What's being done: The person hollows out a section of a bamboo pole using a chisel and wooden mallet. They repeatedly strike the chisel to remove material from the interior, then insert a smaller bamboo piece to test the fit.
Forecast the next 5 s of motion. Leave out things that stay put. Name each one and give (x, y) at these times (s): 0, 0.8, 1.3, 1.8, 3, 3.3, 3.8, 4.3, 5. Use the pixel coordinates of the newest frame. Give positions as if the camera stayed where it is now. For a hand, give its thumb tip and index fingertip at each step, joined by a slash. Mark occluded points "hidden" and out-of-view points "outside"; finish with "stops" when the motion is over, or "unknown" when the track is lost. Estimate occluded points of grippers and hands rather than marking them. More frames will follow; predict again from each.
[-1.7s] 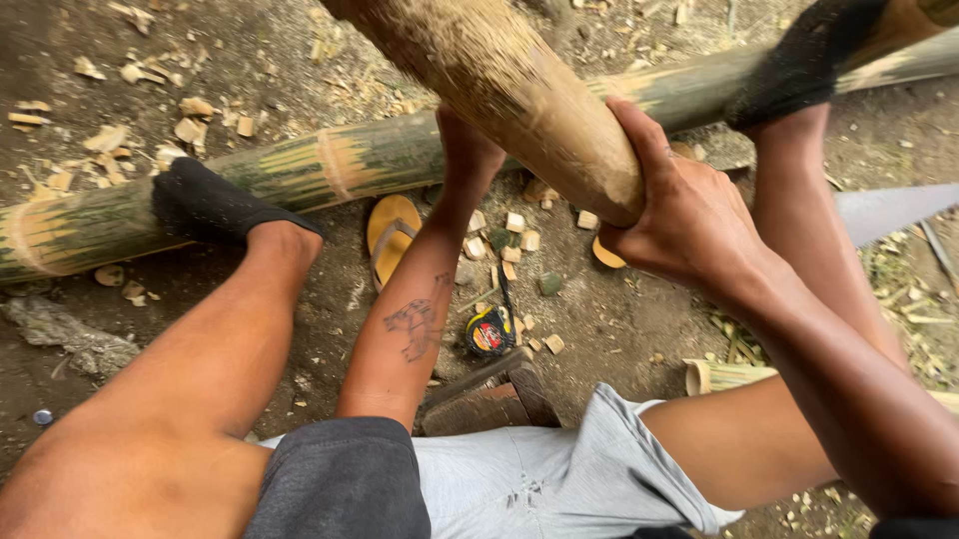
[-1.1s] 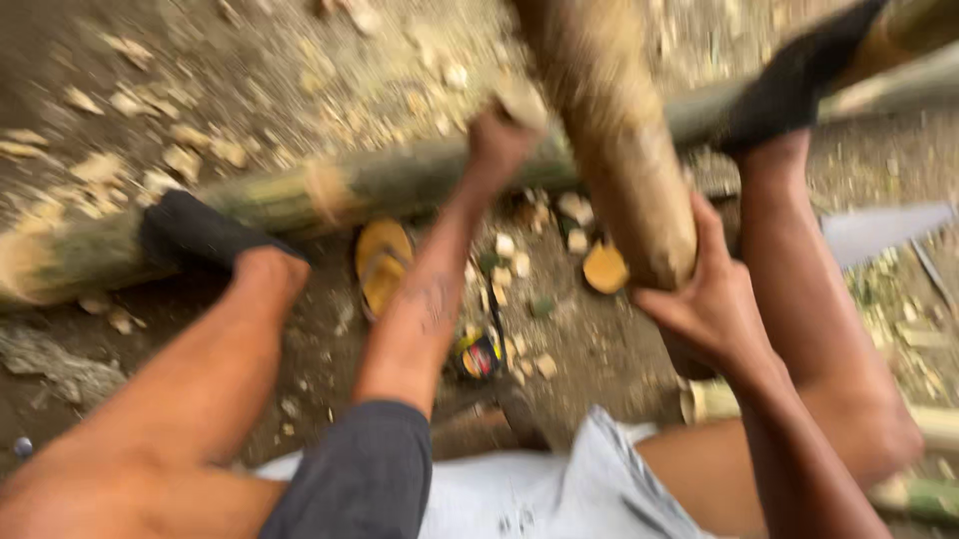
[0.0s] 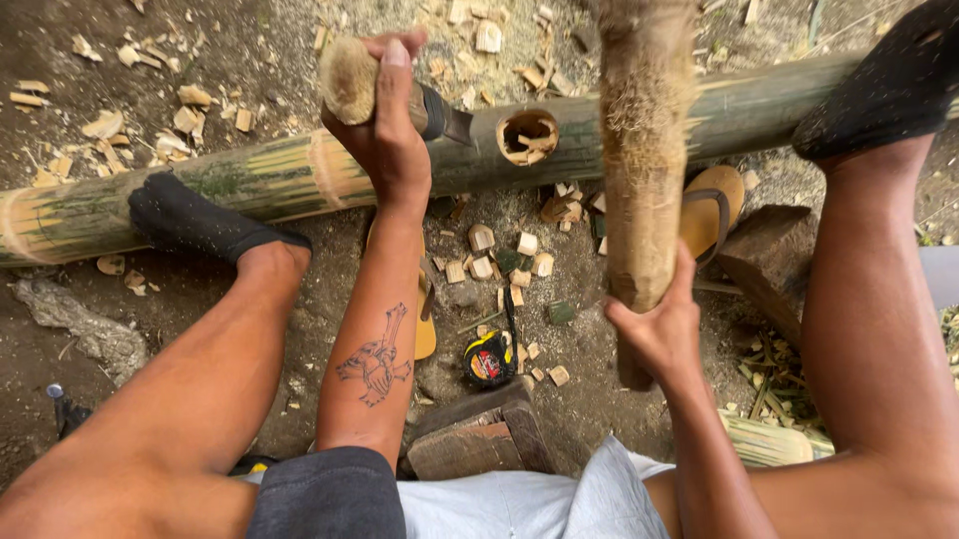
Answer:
thick wooden club mallet: (644, 157) (623, 161) (626, 164) (699, 156) (590, 62) (524, 64) (788, 149) (855, 161) (852, 151)
wooden-handled chisel: (402, 102) (418, 115) (437, 88) (463, 59) (484, 87) (507, 89) (555, 92) (696, 110) (665, 72)
left hand: (393, 57)/(396, 56) (394, 72)/(394, 75) (427, 29)/(443, 43) (462, 2)/(472, 12) (520, 56)/(507, 39) (539, 54)/(522, 28) (594, 83)/(567, 38) (776, 60)/(766, 45) (722, 26)/outside
right hand: (606, 301)/(672, 233) (618, 301)/(673, 233) (622, 300)/(679, 227) (660, 308)/(762, 196) (683, 256)/(787, 49) (652, 258)/(684, 89) (687, 306)/(827, 200) (751, 303)/(861, 242) (742, 315)/(863, 235)

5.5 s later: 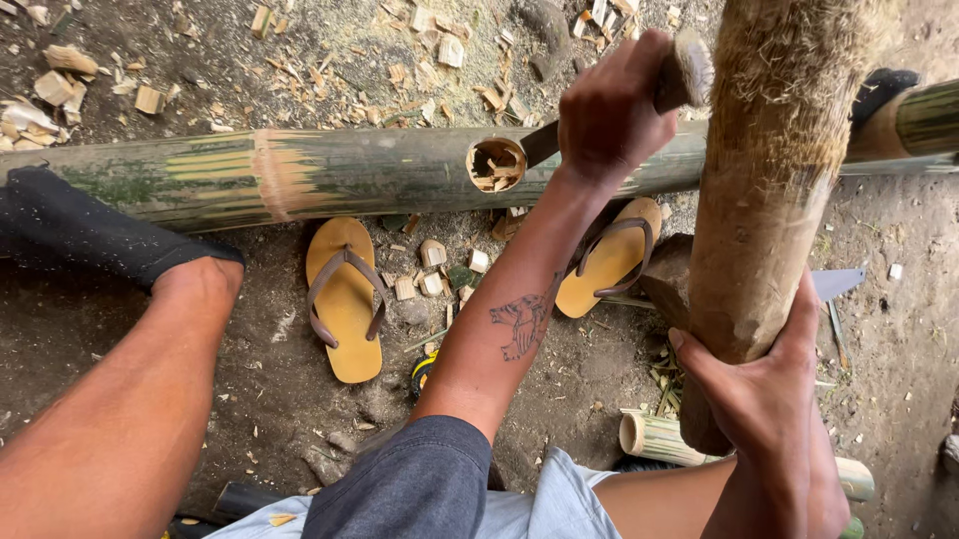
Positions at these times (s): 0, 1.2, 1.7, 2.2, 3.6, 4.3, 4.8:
thick wooden club mallet: (767, 187) (864, 206) (846, 194) (800, 191) (748, 127) (915, 343) (893, 255)
wooden-handled chisel: (617, 105) (617, 95) (635, 166) (616, 172) (602, 105) (588, 82) (592, 92)
left hand: (672, 62)/(661, 57) (647, 79)/(634, 65) (693, 173)/(681, 169) (683, 173)/(664, 156) (662, 86)/(634, 78) (641, 49)/(615, 49) (638, 55)/(618, 47)
right hand: (681, 339)/(792, 252) (675, 309)/(773, 233) (688, 358)/(788, 305) (671, 364)/(780, 291) (686, 298)/(802, 198) (649, 265)/(749, 167) (630, 244)/(717, 149)

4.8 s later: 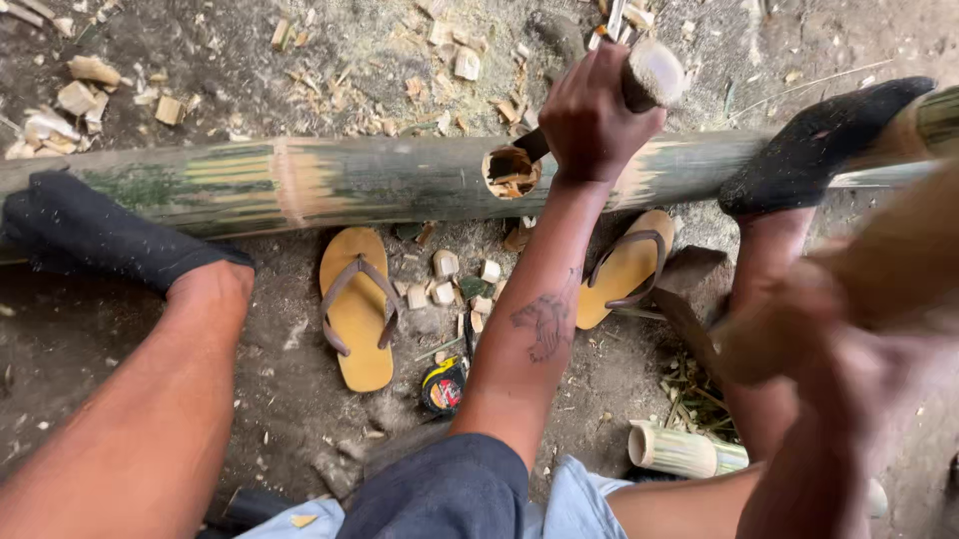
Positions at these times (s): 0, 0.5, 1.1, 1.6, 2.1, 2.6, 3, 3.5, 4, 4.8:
thick wooden club mallet: (899, 262) (654, 184) (606, 198) (621, 206) (649, 140) (659, 131) (582, 145) (624, 190) (712, 198) (662, 189)
wooden-handled chisel: (602, 105) (474, 57) (436, 122) (462, 117) hidden hidden hidden (445, 87) (478, 117) (489, 122)
left hand: (647, 70)/(629, 62) (516, 11)/(499, 6) (444, 84)/(441, 74) (474, 88)/(479, 82) (538, 84)/(521, 77) (552, 94)/(531, 74) (571, 133)/(559, 112) (460, 38)/(457, 31) (491, 71)/(494, 78) (560, 100)/(542, 89)
right hand: (642, 251)/(727, 161) (609, 313)/(667, 256) (593, 316)/(639, 254) (607, 320)/(657, 249) (672, 309)/(754, 162) (698, 307)/(800, 147) (660, 310)/(697, 184) (615, 320)/(670, 245) (672, 322)/(774, 228) (667, 304)/(794, 142)

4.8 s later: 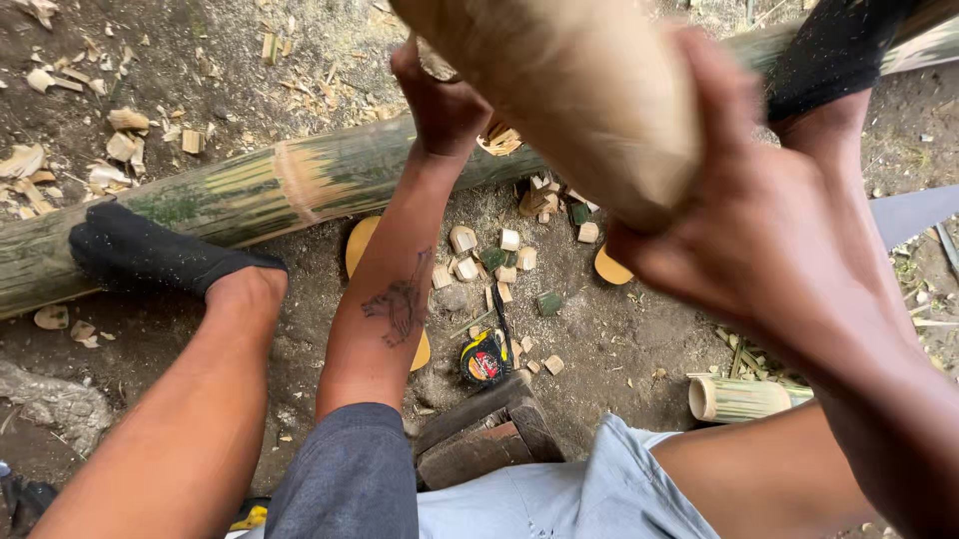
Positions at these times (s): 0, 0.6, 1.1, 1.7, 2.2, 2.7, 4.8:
thick wooden club mallet: (562, 82) (503, 93) (687, 67) (731, 52) (584, 50) (524, 41) (609, 70)
wooden-handled chisel: (442, 72) (401, 69) (363, 66) (422, 45) (446, 45) hidden hidden
left hand: (505, 30)/(487, 24) (529, 54)/(515, 34) (340, 11)/(349, 22) (437, 6)/(438, 9) (504, 28)/(473, 4) (532, 9)/outside (559, 19)/(539, 24)
right hand: (609, 206)/outside (610, 221)/(630, 63) (643, 215)/(743, 78) (651, 210)/(772, 43) (583, 186)/outside (586, 184)/outside (616, 187)/(682, 29)

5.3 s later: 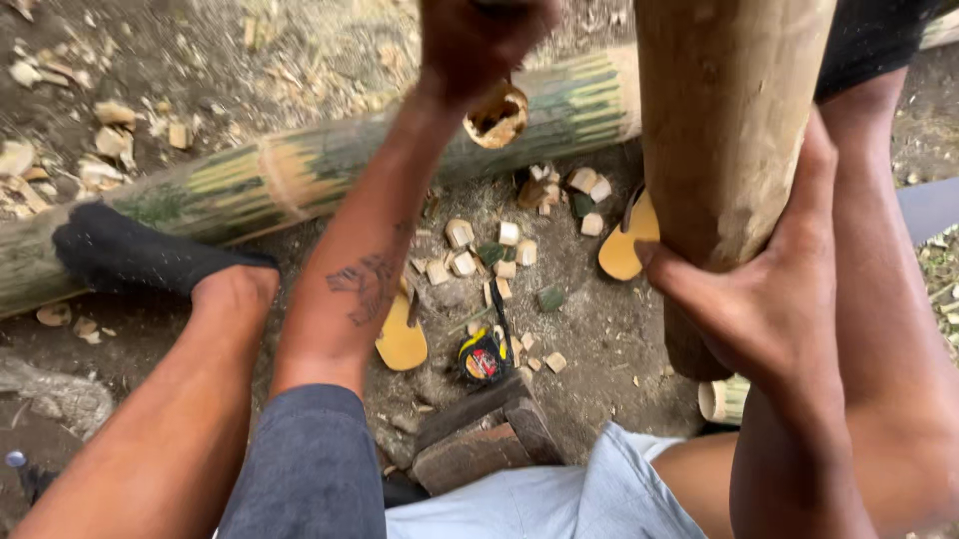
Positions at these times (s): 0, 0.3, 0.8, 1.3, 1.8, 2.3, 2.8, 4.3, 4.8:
thick wooden club mallet: (727, 112) (745, 123) (704, 91) (596, 76) (676, 120) (750, 142) (705, 111) (572, 125) (681, 72)
wooden-handled chisel: hidden hidden (540, 34) (478, 35) (405, 35) (442, 41) (474, 37) (434, 43) (439, 39)
right hand: (650, 247)/(774, 116) (653, 264)/(789, 133) (606, 197)/outside (620, 228)/(687, 91) (636, 255)/(743, 124) (677, 271)/(821, 124) (622, 210)/(726, 17) (585, 268)/(628, 192) (626, 181)/(700, 67)

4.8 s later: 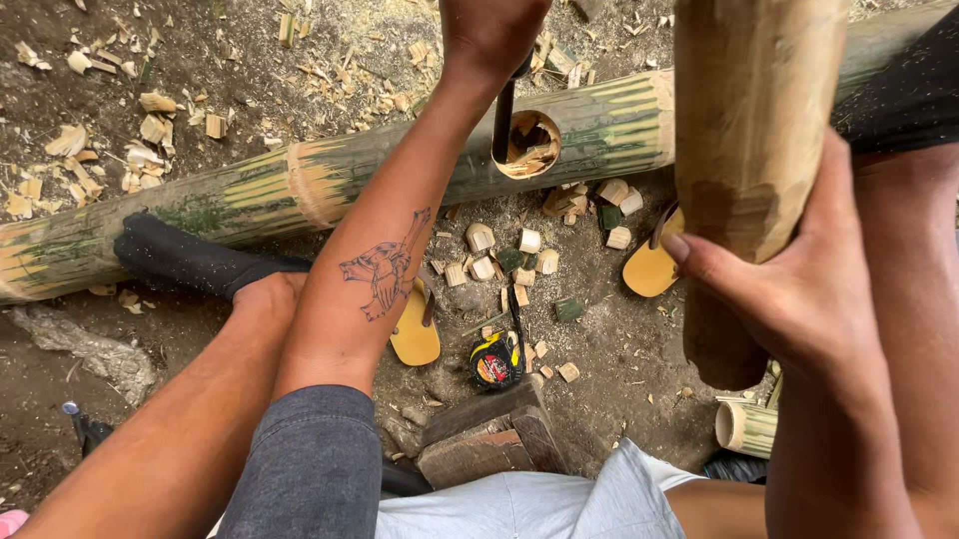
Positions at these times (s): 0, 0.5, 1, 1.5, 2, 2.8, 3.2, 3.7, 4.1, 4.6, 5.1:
thick wooden club mallet: (749, 127) (678, 101) (722, 94) (660, 111) (674, 128) (804, 200) (720, 161) (792, 183) (692, 148) (609, 134) (612, 153)
wooden-handled chisel: (485, 56) (491, 52) (497, 49) (496, 93) (515, 61) (465, 82) (449, 92) (465, 98) (486, 117) (445, 70) (414, 80)
right hand: (671, 241)/(773, 119) (680, 240)/(772, 51) (683, 225)/outside (707, 258)/(815, 10) (689, 290)/(796, 95) (694, 327)/(808, 159) (672, 283)/(745, 92) (617, 285)/(650, 81) (628, 288)/(656, 118) (638, 304)/(697, 167) (600, 293)/(660, 223)

